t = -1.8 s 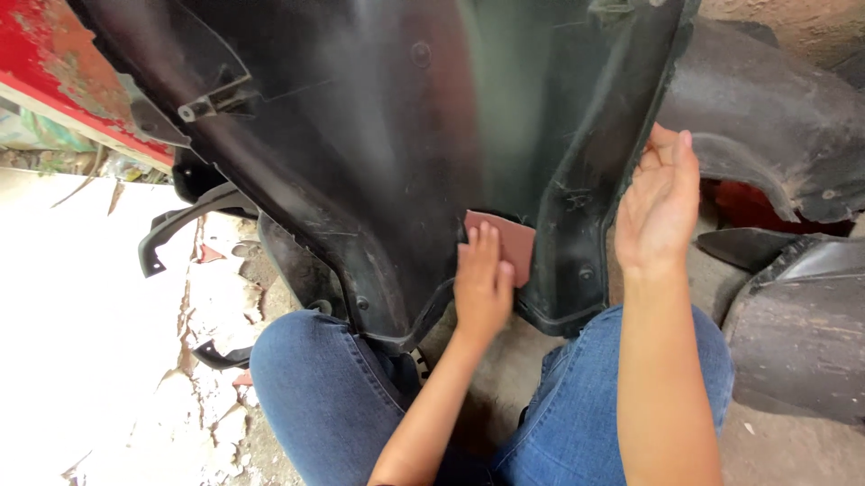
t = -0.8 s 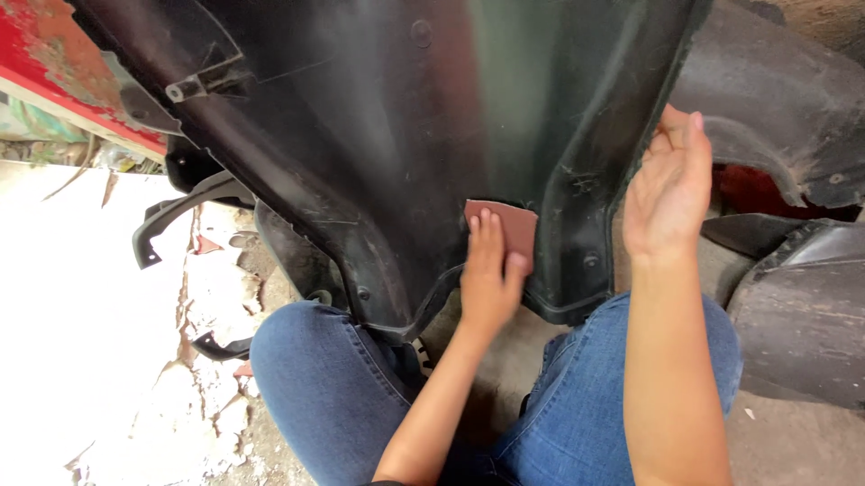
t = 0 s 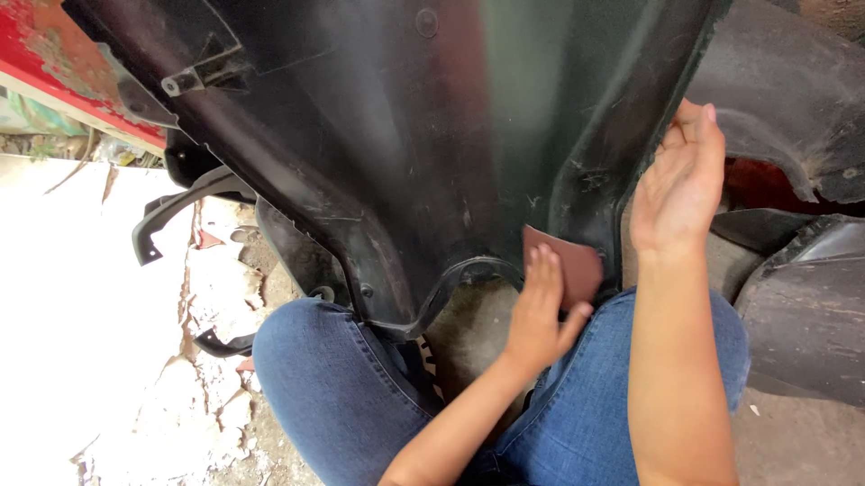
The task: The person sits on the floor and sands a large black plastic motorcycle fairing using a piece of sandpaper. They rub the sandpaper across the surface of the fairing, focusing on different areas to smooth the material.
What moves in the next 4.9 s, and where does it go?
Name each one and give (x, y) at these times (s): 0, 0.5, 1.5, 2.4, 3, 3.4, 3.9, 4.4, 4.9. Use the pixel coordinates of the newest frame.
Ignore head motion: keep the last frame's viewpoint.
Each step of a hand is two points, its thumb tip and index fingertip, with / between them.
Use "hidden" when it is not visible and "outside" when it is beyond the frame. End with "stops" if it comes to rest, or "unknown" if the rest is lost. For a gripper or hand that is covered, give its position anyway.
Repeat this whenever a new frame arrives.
reddish-brown sandpaper piece: (561, 266) (528, 241) (569, 244) (549, 152) (618, 127) (597, 94) (582, 95) (585, 98) (529, 83)
large black plastic motorcycle fairing: (450, 78) (449, 74) (455, 79) (449, 79) (452, 73) (447, 81) (445, 83) (427, 70) (428, 86)
left hand: (586, 306)/(553, 253) (532, 260)/(519, 223) (577, 279)/(573, 239) (563, 190)/(549, 140) (606, 170)/(619, 124) (586, 136)/(586, 77) (452, 125)/(444, 61) (364, 191)/(352, 192) (202, 174)/(100, 158)
right hand: (715, 114)/(661, 93) (714, 117)/(666, 98) (711, 119)/(665, 98) (702, 117)/(660, 100) (696, 119)/(661, 102) (684, 124)/(658, 109) (604, 132)/(681, 107) (596, 143)/(584, 106) (496, 136)/(488, 69)

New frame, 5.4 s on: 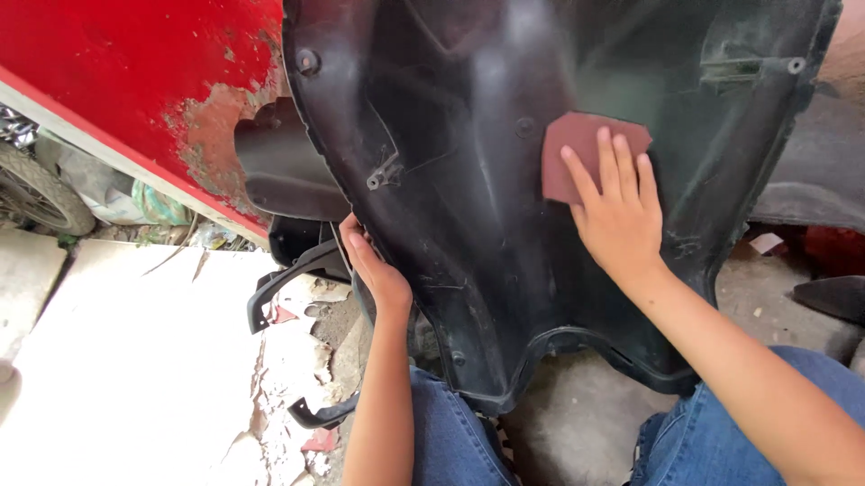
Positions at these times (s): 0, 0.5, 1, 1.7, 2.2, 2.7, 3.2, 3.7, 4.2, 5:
reddish-brown sandpaper piece: (593, 159) (530, 226) (528, 216) (538, 212) (538, 220) (537, 217) (562, 172) (526, 219) (538, 197) (534, 176)
left hand: (350, 234)/(367, 208) (351, 237)/(376, 212) (354, 238)/(377, 210) (353, 240)/(378, 211) (355, 236)/(385, 209) (355, 236)/(383, 205) (356, 238)/(379, 208) (354, 236)/(382, 207) stops
right hand: (578, 201)/(569, 149) (531, 252)/(519, 217) (524, 251)/(528, 201) (533, 257)/(527, 202) (538, 255)/(525, 209) (529, 257)/(528, 214) (549, 211)/(568, 173) (518, 260)/(525, 216) (529, 238)/(535, 197) (523, 217)/(529, 199)

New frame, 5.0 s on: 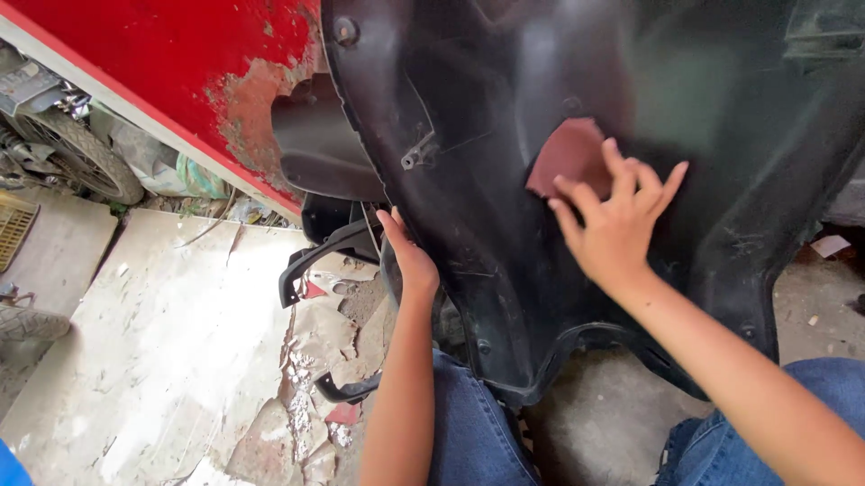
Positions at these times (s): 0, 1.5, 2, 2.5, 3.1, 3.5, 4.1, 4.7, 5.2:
reddish-brown sandpaper piece: (570, 161) (510, 95) (476, 176) (546, 164) (505, 159) (541, 146) (564, 199) (533, 229) (569, 242)
right hand: (556, 204)/(563, 184) (492, 135)/(502, 132) (468, 216)/(473, 202) (528, 195)/(534, 183) (494, 197)/(501, 178) (518, 183)/(529, 164) (532, 232)/(544, 213) (517, 266)/(525, 247) (547, 273)/(556, 256)

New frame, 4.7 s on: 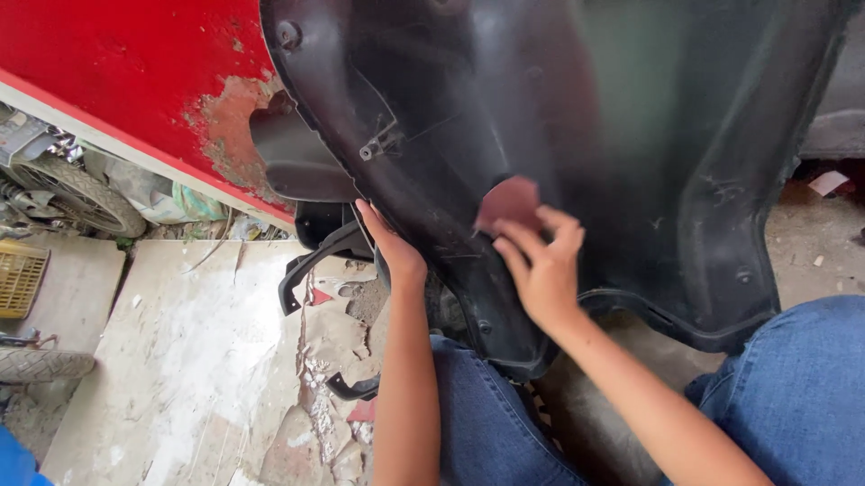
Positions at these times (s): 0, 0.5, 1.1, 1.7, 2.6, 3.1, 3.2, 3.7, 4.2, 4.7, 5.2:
reddish-brown sandpaper piece: (510, 208) (548, 217) (566, 237) (538, 271) (592, 241) (552, 264) (545, 269) (578, 248) (588, 246) (606, 228) (571, 249)
left hand: (359, 206)/(384, 174) (363, 206)/(384, 178) (363, 207)/(381, 177) (360, 203)/(382, 174) (359, 203)/(377, 173) (359, 204)/(374, 174) (357, 203)/(373, 172) (356, 206)/(368, 177) stops
right hand: (499, 246)/(504, 227) (531, 250)/(537, 232) (552, 268)/(556, 250) (533, 300)/(534, 282) (578, 266)/(583, 248) (541, 293)/(546, 276) (538, 301)/(540, 282) (566, 275)/(569, 258) (576, 271)/(580, 255) (590, 253)/(596, 237) (561, 278)/(564, 264)

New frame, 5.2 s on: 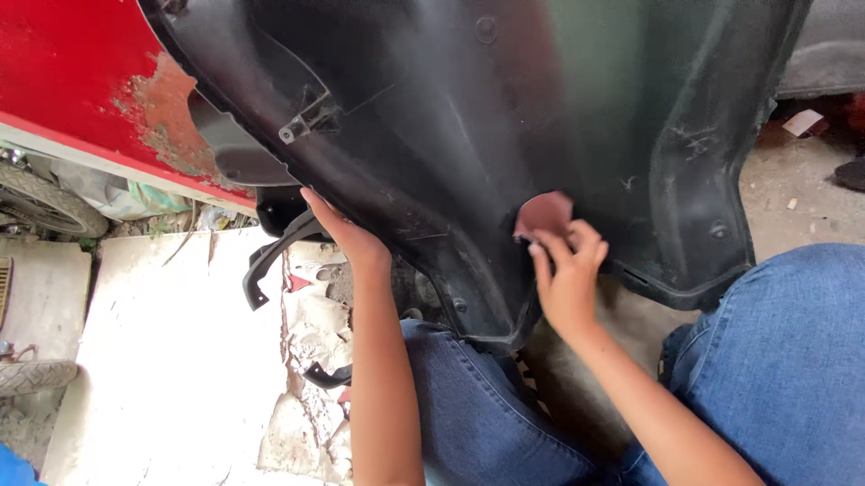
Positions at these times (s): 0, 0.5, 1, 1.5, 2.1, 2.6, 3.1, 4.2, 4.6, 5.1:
reddish-brown sandpaper piece: (543, 219) (513, 270) (542, 241) (512, 284) (573, 226) (587, 215) (544, 225) (611, 182) (521, 220) (621, 153)
right hand: (535, 249)/(538, 235) (512, 300)/(511, 284) (536, 271)/(537, 257) (511, 313)/(510, 295) (558, 256)/(569, 237) (567, 243)/(580, 223) (535, 253)/(540, 234) (587, 210)/(596, 195) (517, 243)/(523, 228) (594, 189)/(599, 174)

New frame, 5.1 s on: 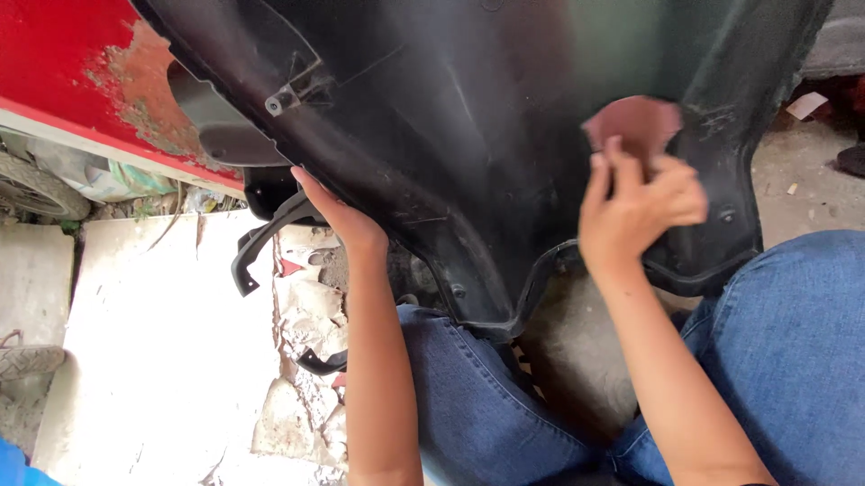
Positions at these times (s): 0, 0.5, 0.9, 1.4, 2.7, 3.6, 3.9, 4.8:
reddish-brown sandpaper piece: (631, 132) (654, 107) (487, 159) (486, 148) (475, 186) (497, 150) (496, 152) (466, 205)
large black plastic motorcycle fairing: (524, 59) (526, 63) (527, 64) (528, 65) (524, 45) (524, 48) (526, 46) (526, 24)
left hand: (297, 177)/(309, 145) (298, 182)/(310, 147) (302, 183)/(314, 147) (305, 183)/(318, 149) (302, 182)/(327, 143) (315, 190)/(318, 175) (315, 190)/(343, 177) (308, 194)/(345, 161)
right hand: (602, 170)/(608, 154) (602, 147)/(614, 134) (480, 195)/(485, 177) (475, 190)/(482, 174) (474, 228)/(479, 196) (501, 204)/(490, 166) (508, 205)/(490, 168) (475, 253)/(465, 225)

